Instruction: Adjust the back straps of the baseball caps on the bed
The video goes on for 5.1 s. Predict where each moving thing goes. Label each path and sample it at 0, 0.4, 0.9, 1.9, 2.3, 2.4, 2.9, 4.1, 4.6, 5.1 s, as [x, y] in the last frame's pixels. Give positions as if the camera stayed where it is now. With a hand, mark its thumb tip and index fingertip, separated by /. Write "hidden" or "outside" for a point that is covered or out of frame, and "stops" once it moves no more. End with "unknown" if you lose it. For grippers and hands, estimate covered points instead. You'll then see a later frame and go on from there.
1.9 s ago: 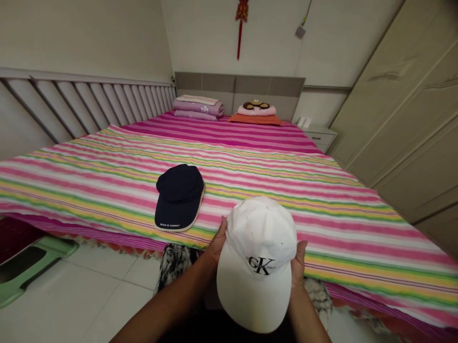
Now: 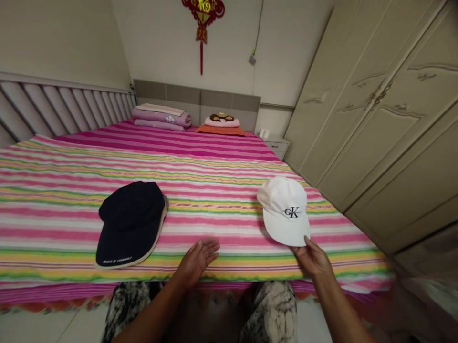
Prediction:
white CK baseball cap: [286, 210] [286, 211] [285, 214] [280, 219] stops
navy baseball cap: [132, 222] [132, 222] [132, 222] [132, 222] [132, 222] [130, 221] [131, 207] [212, 281] [210, 269] [210, 293]
left hand: [203, 240]/[212, 240] [204, 241]/[212, 242] [206, 243]/[212, 243] [129, 269]/[131, 270] [116, 272]/[118, 270] [116, 269]/[116, 268] [128, 253]/[121, 250] [177, 248]/[186, 244] [164, 240]/[170, 237] [178, 260]/[182, 248]
right hand: [302, 234]/[300, 224] [306, 232]/[305, 225] [305, 236]/[308, 240] [210, 297]/[213, 307] [206, 305]/[208, 315] [205, 307]/[207, 316] [204, 305]/[207, 316] [241, 247]/[227, 249] [238, 251]/[230, 242] [239, 277]/[228, 262]

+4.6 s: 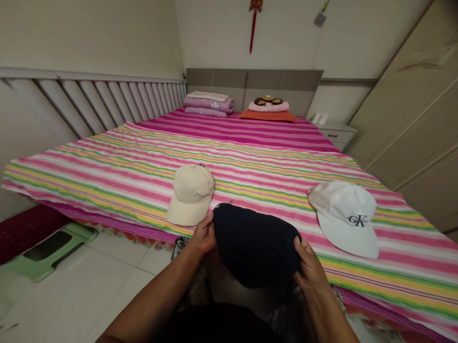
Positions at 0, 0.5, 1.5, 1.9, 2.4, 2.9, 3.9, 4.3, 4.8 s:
navy baseball cap: [256, 246] [258, 264] [258, 283] [258, 284] [258, 282] stops
left hand: [217, 210]/[222, 209] [233, 229]/[236, 220] [257, 234]/[260, 230] [263, 242]/[260, 234] [265, 249]/[264, 236] [252, 226]/[255, 225] [255, 236]/[256, 228] [256, 240]/[257, 231] [255, 241]/[255, 231]
right hand: [291, 236]/[280, 227] [292, 260]/[278, 244] [294, 240]/[282, 245] [264, 239]/[268, 244] [264, 234]/[268, 243] [273, 233]/[277, 245] [263, 233]/[264, 241] [262, 234]/[265, 244] [262, 239]/[265, 244]

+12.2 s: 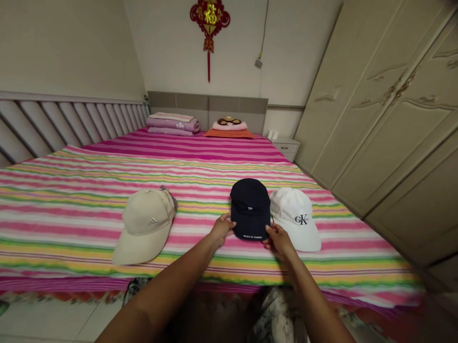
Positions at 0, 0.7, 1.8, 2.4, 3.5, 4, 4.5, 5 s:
navy baseball cap: [250, 209] [251, 215] [239, 220] stops
beige baseball cap: [146, 225] [146, 225] [146, 225] [145, 226] [207, 252] [210, 273] [213, 283] [208, 290]
left hand: [238, 223]/[234, 214] [240, 230]/[239, 220] [126, 263]/[127, 271] [128, 262]/[124, 266] [184, 314]/[193, 290] unknown
right hand: [263, 226]/[266, 226] [270, 232]/[270, 233] [213, 290]/[211, 281] [208, 304]/[209, 308] [233, 240]/[224, 231] [239, 253]/[227, 247] unknown

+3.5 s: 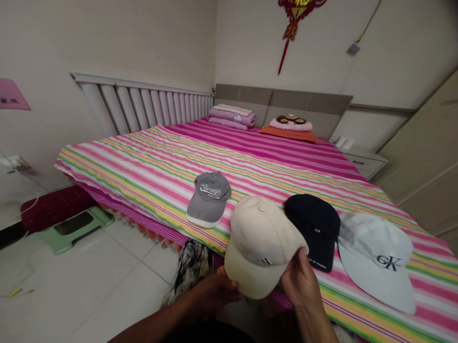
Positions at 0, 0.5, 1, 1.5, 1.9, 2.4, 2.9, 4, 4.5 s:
beige baseball cap: [262, 244] [260, 264] [263, 275] [258, 279] [258, 293] [255, 296] stops
right hand: [300, 245]/[286, 232] [302, 260]/[285, 249] unknown

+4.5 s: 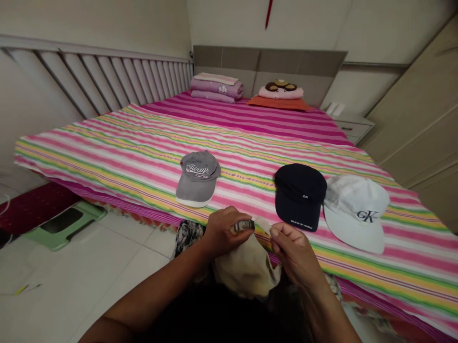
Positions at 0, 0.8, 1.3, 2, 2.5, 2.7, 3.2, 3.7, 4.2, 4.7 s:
right hand: [271, 227]/[272, 238] [269, 226]/[271, 237] [269, 226]/[271, 237] [263, 229]/[267, 239] [257, 232]/[259, 239] [257, 230]/[261, 240] [254, 229]/[259, 241] [255, 227]/[261, 240] [255, 229]/[259, 236] [257, 230]/[256, 230]

